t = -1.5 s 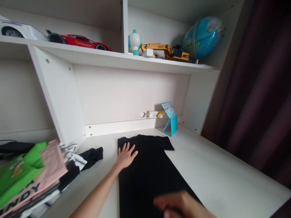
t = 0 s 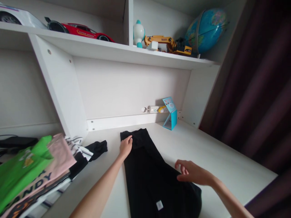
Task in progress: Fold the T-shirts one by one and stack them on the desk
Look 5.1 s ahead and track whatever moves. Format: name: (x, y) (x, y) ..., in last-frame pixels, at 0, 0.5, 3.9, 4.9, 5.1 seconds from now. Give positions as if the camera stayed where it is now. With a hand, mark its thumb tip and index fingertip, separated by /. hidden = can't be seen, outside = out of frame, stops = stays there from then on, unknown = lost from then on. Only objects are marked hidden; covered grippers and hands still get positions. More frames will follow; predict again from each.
black T-shirt with white lettering: (150, 177) (146, 172) (155, 194) (146, 165) (149, 135)
left hand: (131, 138)/(132, 136) (131, 140)/(130, 136) (138, 214)/(152, 216) (130, 141)/(130, 141) (131, 128)/(131, 125)
right hand: (180, 177)/(177, 170) (178, 213)/(171, 210) unknown

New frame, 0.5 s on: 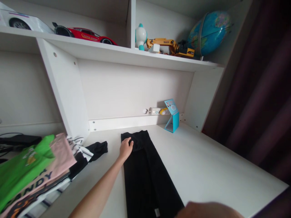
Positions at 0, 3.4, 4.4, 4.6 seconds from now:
black T-shirt with white lettering: (145, 176) (153, 199) (146, 168) (149, 137)
left hand: (132, 141)/(131, 138) outside (131, 143)/(131, 143) (131, 130)/(132, 127)

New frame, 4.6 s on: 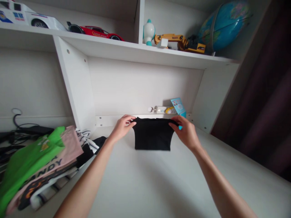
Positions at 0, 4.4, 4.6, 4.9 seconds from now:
black T-shirt with white lettering: (153, 133) (239, 166) stops
black T-shirt with colorful round print: (89, 151) (146, 155) (153, 159) (183, 185)
left hand: (135, 124)/(136, 122) (124, 146)/(127, 142) (124, 162)/(127, 164) (155, 182)/(155, 181)
right hand: (169, 126)/(169, 123) (150, 196)/(142, 193) (195, 182)/(191, 188) (204, 164)/(197, 160)

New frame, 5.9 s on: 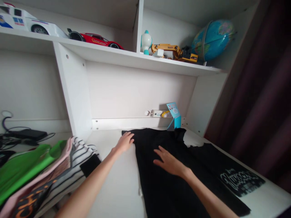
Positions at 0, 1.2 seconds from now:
black T-shirt with colorful round print: (173, 176) (154, 169)
left hand: (132, 140)/(133, 135) (138, 147)/(135, 140)
right hand: (155, 161)/(155, 150) (169, 140)/(170, 140)

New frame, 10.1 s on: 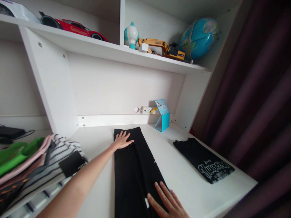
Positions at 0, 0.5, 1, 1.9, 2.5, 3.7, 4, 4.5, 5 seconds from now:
black T-shirt with colorful round print: (135, 173) (135, 173) (135, 183) (137, 165) (136, 182) (136, 182) (136, 182) (145, 186) (163, 188)
left hand: (133, 141)/(130, 134) outside/(147, 196) outside (122, 143)/(123, 139) (112, 145)/(120, 137) (136, 147)/(134, 142) (127, 144)/(126, 139) (122, 175)/(120, 158) (146, 191)/(147, 181)
right hand: (155, 217)/(148, 198) outside/(154, 214) (182, 214)/(174, 212) (144, 137)/(146, 137) (143, 200)/(131, 191) (144, 208)/(146, 188) (144, 203)/(143, 178) (160, 171)/(161, 165) (177, 170)/(175, 166)

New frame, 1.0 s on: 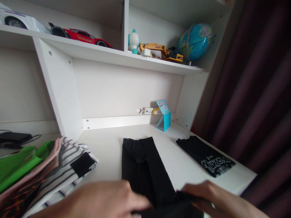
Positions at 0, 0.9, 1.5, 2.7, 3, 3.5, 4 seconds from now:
black T-shirt with colorful round print: (145, 179) (143, 163) (146, 178) (146, 178) (146, 178) (154, 181) (171, 182)
left hand: (128, 214)/(133, 209) (127, 143)/(128, 140) (119, 145)/(126, 137) (141, 146)/(139, 142) (133, 144)/(131, 139) (132, 172)/(128, 157) (156, 185)/(156, 176)
right hand: (192, 201)/(184, 201) (148, 137)/(150, 136) (156, 191)/(144, 184) (155, 202)/(155, 184) (155, 196)/(152, 174) (167, 167)/(167, 162) (182, 165)/(180, 162)

